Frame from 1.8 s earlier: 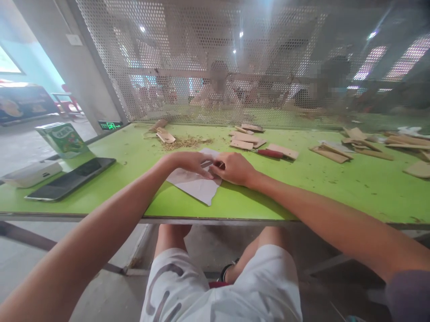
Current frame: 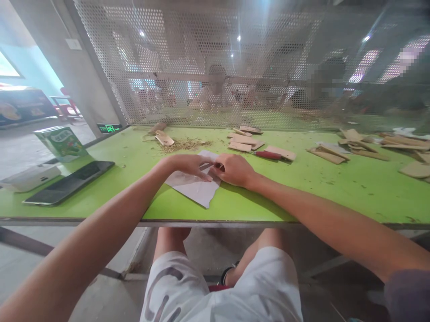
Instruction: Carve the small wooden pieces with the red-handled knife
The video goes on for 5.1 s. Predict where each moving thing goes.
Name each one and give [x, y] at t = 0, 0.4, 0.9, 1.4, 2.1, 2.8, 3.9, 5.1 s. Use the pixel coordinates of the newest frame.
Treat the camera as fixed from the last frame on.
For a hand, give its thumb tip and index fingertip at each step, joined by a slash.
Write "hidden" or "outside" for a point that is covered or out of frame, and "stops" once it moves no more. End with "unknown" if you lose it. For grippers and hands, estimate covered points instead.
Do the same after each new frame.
left hand: [212, 181]/[219, 163] [211, 181]/[218, 164] [211, 181]/[218, 163] [211, 181]/[218, 162] [212, 181]/[219, 161] [213, 181]/[217, 162] [211, 181]/[213, 171] [210, 182]/[217, 162]
right hand: [213, 167]/[216, 170] [211, 169]/[214, 172] [213, 167]/[217, 170] [214, 166]/[217, 168] [215, 165]/[218, 168] [216, 167]/[221, 160] [212, 170]/[208, 162] [212, 170]/[211, 170]

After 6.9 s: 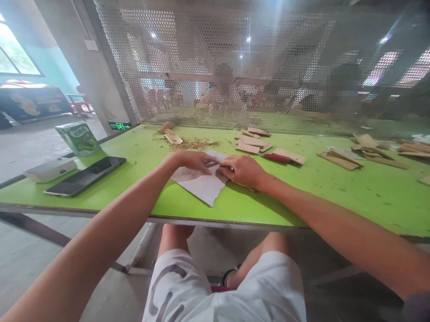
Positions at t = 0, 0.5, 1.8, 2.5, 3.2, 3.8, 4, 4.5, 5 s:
left hand: [214, 174]/[222, 163] [210, 170]/[215, 160] [214, 176]/[215, 164] [216, 149]/[215, 155] [215, 180]/[222, 163] [216, 178]/[221, 165] stops

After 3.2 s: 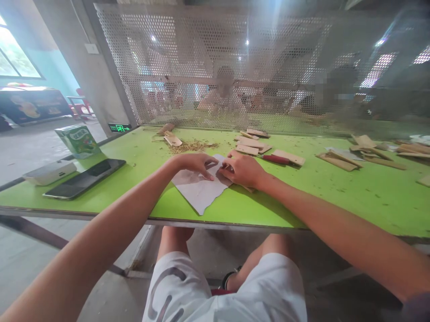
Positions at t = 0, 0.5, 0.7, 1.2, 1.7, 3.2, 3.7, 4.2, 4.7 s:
left hand: [214, 181]/[221, 164] [215, 180]/[220, 167] [214, 180]/[220, 167] [215, 180]/[219, 167] [215, 180]/[220, 168] [217, 187]/[220, 165] stops
right hand: [220, 172]/[223, 170] [219, 172]/[220, 171] [218, 173]/[220, 173] [218, 172]/[219, 174] [219, 172]/[217, 173] [217, 176]/[213, 177] stops

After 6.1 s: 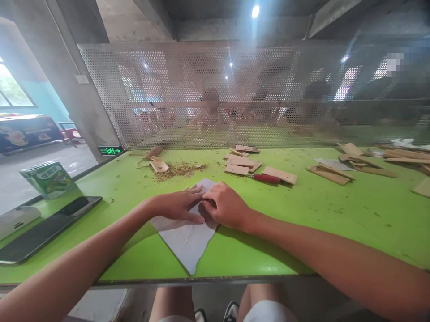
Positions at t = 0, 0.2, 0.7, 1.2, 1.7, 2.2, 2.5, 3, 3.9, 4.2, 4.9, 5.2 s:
left hand: [203, 224]/[211, 198] [204, 224]/[213, 197] [202, 223]/[212, 203] [199, 219]/[208, 214] [204, 224]/[212, 205] [204, 224]/[212, 198] [204, 224]/[212, 198] [204, 224]/[211, 203] [204, 225]/[213, 200] stops
right hand: [203, 206]/[201, 209] [202, 206]/[203, 210] [200, 211]/[192, 204] [196, 218]/[178, 209] [202, 207]/[201, 210] [204, 205]/[205, 209] [204, 205]/[205, 211] [203, 208]/[204, 214] [205, 207]/[206, 213] [204, 209]/[205, 215] [207, 204]/[208, 209] [205, 207]/[206, 213]

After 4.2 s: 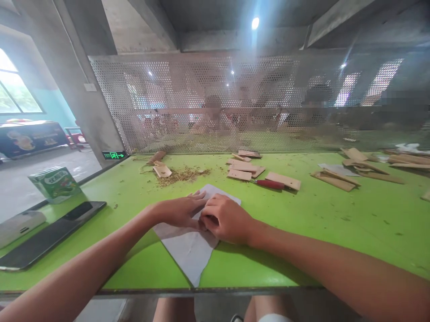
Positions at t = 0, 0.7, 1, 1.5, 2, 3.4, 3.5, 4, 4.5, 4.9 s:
flat wooden slat: hidden hidden hidden hidden [245, 224] [240, 213] [240, 214] [241, 220] [240, 223] [239, 223]
right hand: [207, 213]/[208, 220] [210, 208]/[211, 214] [208, 212]/[209, 217] [206, 212]/[209, 218] [213, 196]/[210, 198] [220, 183]/[216, 187] [221, 181]/[218, 187] [220, 186]/[215, 184] [218, 187]/[213, 190] [219, 198]/[211, 188]

